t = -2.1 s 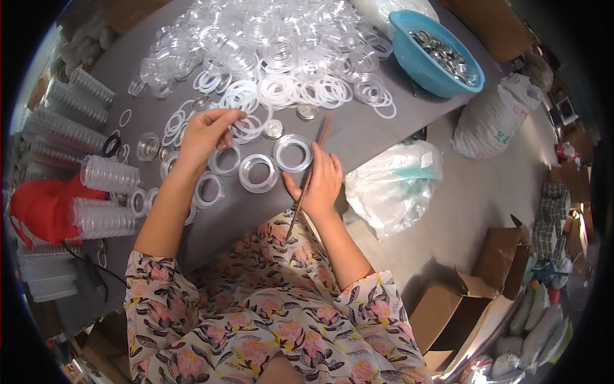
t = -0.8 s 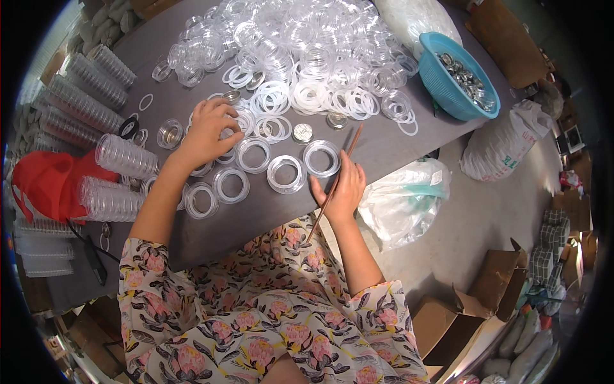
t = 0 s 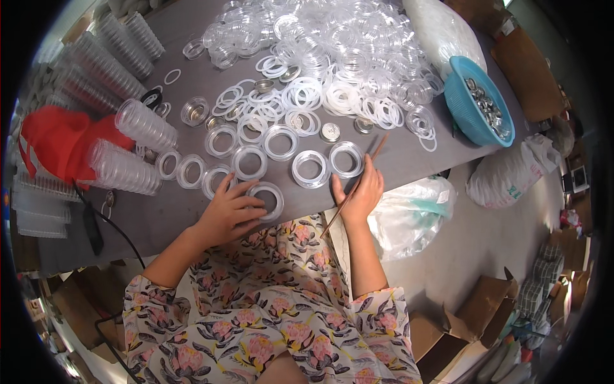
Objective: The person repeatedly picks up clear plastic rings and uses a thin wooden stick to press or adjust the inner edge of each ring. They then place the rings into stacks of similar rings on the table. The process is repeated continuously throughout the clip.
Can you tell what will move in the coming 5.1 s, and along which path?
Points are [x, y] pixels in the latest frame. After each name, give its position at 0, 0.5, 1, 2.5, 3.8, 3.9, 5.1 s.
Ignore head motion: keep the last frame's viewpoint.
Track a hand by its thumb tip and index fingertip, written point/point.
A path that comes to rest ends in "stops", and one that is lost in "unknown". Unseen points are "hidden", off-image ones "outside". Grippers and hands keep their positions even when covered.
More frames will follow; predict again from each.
thin wooden stick: [353, 187] [356, 191] [370, 181] [379, 186] [396, 161] [395, 164] hidden
clear plastic ring: [346, 159] [346, 159] [346, 159] [338, 157] [356, 169] [355, 171] hidden
clear plastic ring: [264, 202] [260, 170] stops
left hand: [254, 223]/[262, 215] [254, 196]/[263, 182] [149, 210]/[125, 196] [212, 278]/[215, 279] [211, 270]/[213, 271] [210, 270]/[213, 271] [227, 291]/[229, 291]
right hand: [334, 176]/[367, 156] [337, 178]/[371, 157] [367, 170]/[385, 157] [374, 175]/[383, 161] [387, 177]/[389, 170] [385, 179]/[388, 172] [429, 167]/[434, 159]

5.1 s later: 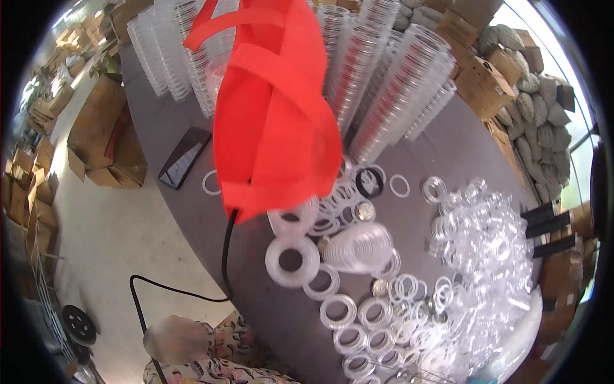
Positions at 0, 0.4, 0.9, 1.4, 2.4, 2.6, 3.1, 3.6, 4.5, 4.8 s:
clear plastic ring: hidden outside outside outside outside outside outside outside [393, 357] [393, 352]
clear plastic ring: [370, 382] [370, 382] [370, 382] [370, 382] [370, 382] [370, 382] [370, 382] [370, 382] [386, 349] [384, 346]
clear plastic ring: [359, 366] [359, 366] [359, 366] [359, 366] [359, 366] [359, 366] [359, 366] [365, 365] [362, 328] [362, 328]
left hand: [216, 322]/[216, 320] [188, 307]/[187, 302] [254, 302]/[254, 295] [280, 311]/[278, 304] [294, 373]/[297, 365] outside outside outside/[377, 376] [383, 365]/[412, 355] [440, 356]/[455, 348]
right hand: outside outside [283, 382]/[284, 380] [306, 382]/[300, 381] [319, 383]/[317, 381] outside outside outside [402, 382]/[417, 380] outside

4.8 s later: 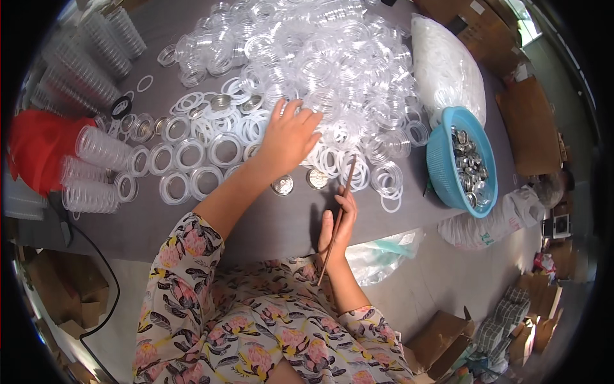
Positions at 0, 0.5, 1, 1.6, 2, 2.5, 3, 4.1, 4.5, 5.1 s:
thin wooden stick: [337, 219] [349, 224] [347, 222] [331, 222] [319, 225] [316, 226] [320, 234] [321, 243] [331, 237] [341, 230]
clear plastic ring: hidden [315, 144] [307, 213] [311, 213] [307, 226] [308, 228] [312, 227] [287, 218] stops
clear plastic ring: [387, 178] [387, 178] [387, 178] [387, 178] [387, 178] [387, 178] [387, 178] [324, 214] stops
white gasket ring: hidden hidden [302, 136] [298, 170] [301, 223] [301, 227] [300, 225] hidden hidden hidden
white gasket ring: hidden hidden hidden hidden hidden hidden hidden [324, 163] [307, 176] [326, 212]
left hand: [316, 137]/[321, 115] [314, 175]/[319, 160] [296, 138]/[303, 130] [278, 178]/[278, 164] [285, 222]/[285, 210] [288, 222]/[287, 217] [287, 241]/[297, 232] [308, 177]/[318, 170] [301, 176]/[306, 168] [313, 207]/[315, 195]
right hand: [327, 210]/[337, 198] [341, 214]/[349, 201] [338, 214]/[346, 200] [297, 225]/[330, 200] [286, 242]/[315, 211] [285, 246]/[313, 213] [298, 244]/[318, 220] [314, 241]/[317, 236] [319, 232]/[327, 231] [307, 230]/[343, 221]

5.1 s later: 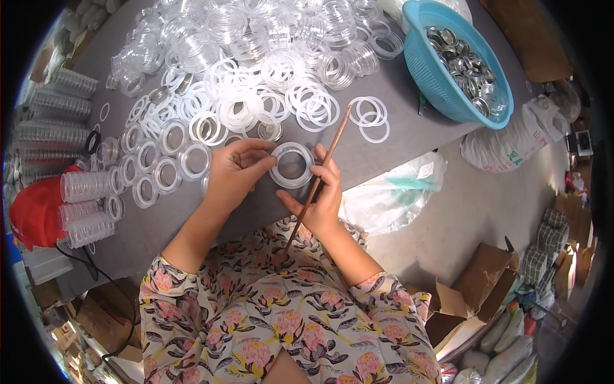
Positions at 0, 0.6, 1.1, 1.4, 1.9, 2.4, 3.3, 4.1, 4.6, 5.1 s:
thin wooden stick: [318, 180] [314, 180] [280, 191] [273, 167] [295, 125] [306, 188] [304, 189] [300, 190] [332, 195] [347, 183]
clear plastic ring: [292, 165] [285, 169] [255, 187] [225, 180] [222, 185] stops
clear plastic ring: hidden hidden hidden hidden [275, 78] [285, 167] [280, 166] [260, 174] stops
clear plastic ring: hidden hidden hidden hidden hidden hidden hidden [248, 57] [258, 67] [316, 162]
white gasket ring: [291, 163] [286, 169] [255, 186] [225, 180] hidden hidden hidden hidden hidden hidden
white gasket ring: hidden hidden [260, 130] [260, 130] [257, 131] [254, 133] [280, 166] hidden hidden hidden
left hand: [273, 163]/[273, 149] [273, 192]/[284, 183] [251, 211]/[256, 204] [221, 206]/[224, 195] [253, 151]/[254, 143] [243, 140]/[244, 128] [269, 162]/[268, 148] [238, 61]/[241, 48] [241, 75]/[244, 68] [296, 184]/[307, 180]
right hand: [279, 190]/[314, 168] [283, 191]/[309, 165] [263, 212]/[271, 186] [265, 174]/[262, 160] [290, 116]/[283, 101] [289, 193]/[294, 174] [280, 191]/[297, 175] [269, 191]/[291, 175] [309, 178]/[328, 169] [328, 164]/[346, 156]

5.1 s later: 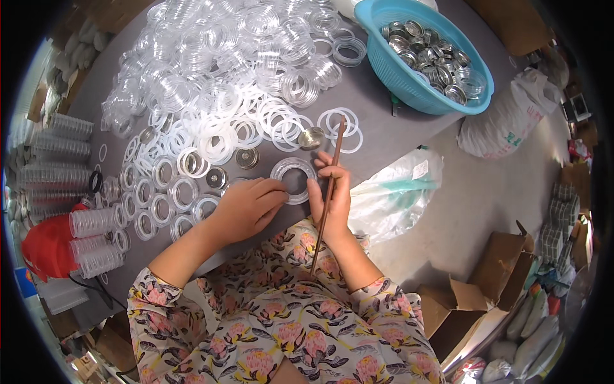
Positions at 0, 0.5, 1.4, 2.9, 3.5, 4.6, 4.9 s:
thin wooden stick: [327, 197] [324, 199] [334, 198] [313, 192] [313, 188] [306, 194] [306, 195]
clear plastic ring: [293, 180] [292, 176] [306, 168] [289, 173] [285, 171] stops
white gasket ring: hidden hidden hidden [251, 135] [281, 160] [286, 164] hidden
left hand: [276, 204]/[285, 199] [317, 152]/[322, 140] [77, 237]/[74, 236] [256, 150]/[253, 141] [259, 158]/[260, 148] [276, 184]/[278, 175] [273, 183]/[275, 175]
right hand: [307, 181]/[321, 171] [304, 187]/[317, 181] [323, 180]/[335, 172] [285, 196]/[313, 177] [281, 192]/[310, 167] [279, 192]/[308, 157] [280, 194]/[307, 158]

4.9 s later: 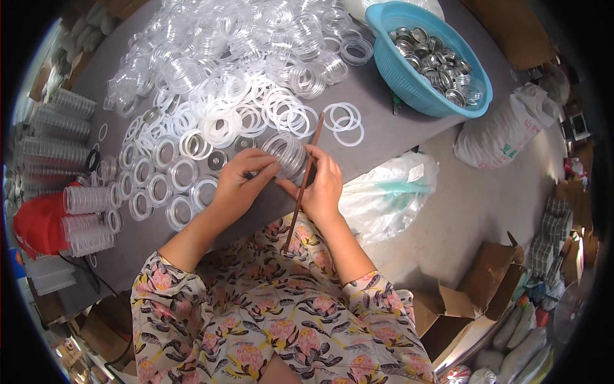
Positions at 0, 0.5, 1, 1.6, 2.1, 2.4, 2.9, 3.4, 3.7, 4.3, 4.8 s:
thin wooden stick: [304, 184] [303, 183] [309, 182] [308, 180] [308, 176] [307, 177] [308, 178] [311, 184] [307, 182] [280, 184] [249, 223]
clear plastic ring: hidden [259, 138] [233, 223] [233, 211] stops
clear plastic ring: hidden hidden hidden hidden hidden hidden hidden hidden [229, 78] [229, 142] [169, 247]
white gasket ring: hidden hidden hidden hidden [249, 137] [293, 158] [291, 159] hidden hidden hidden hidden
left hand: [273, 170]/[276, 163] [252, 151]/[254, 142] [235, 247]/[240, 237] [232, 207]/[232, 189] [236, 140]/[233, 132] [283, 173]/[290, 164] [285, 182]/[292, 173] [262, 127]/[262, 121] [238, 81]/[236, 75] [217, 138]/[222, 134] [165, 250]/[165, 248]
right hand: [279, 183]/[308, 148] [280, 184]/[308, 148] [281, 186]/[307, 147] [282, 187]/[308, 147] [278, 187]/[311, 143] [278, 182]/[316, 141] [282, 180]/[312, 142] [280, 195]/[306, 147] [279, 191]/[304, 150] [244, 200]/[271, 143] [232, 243]/[229, 198]

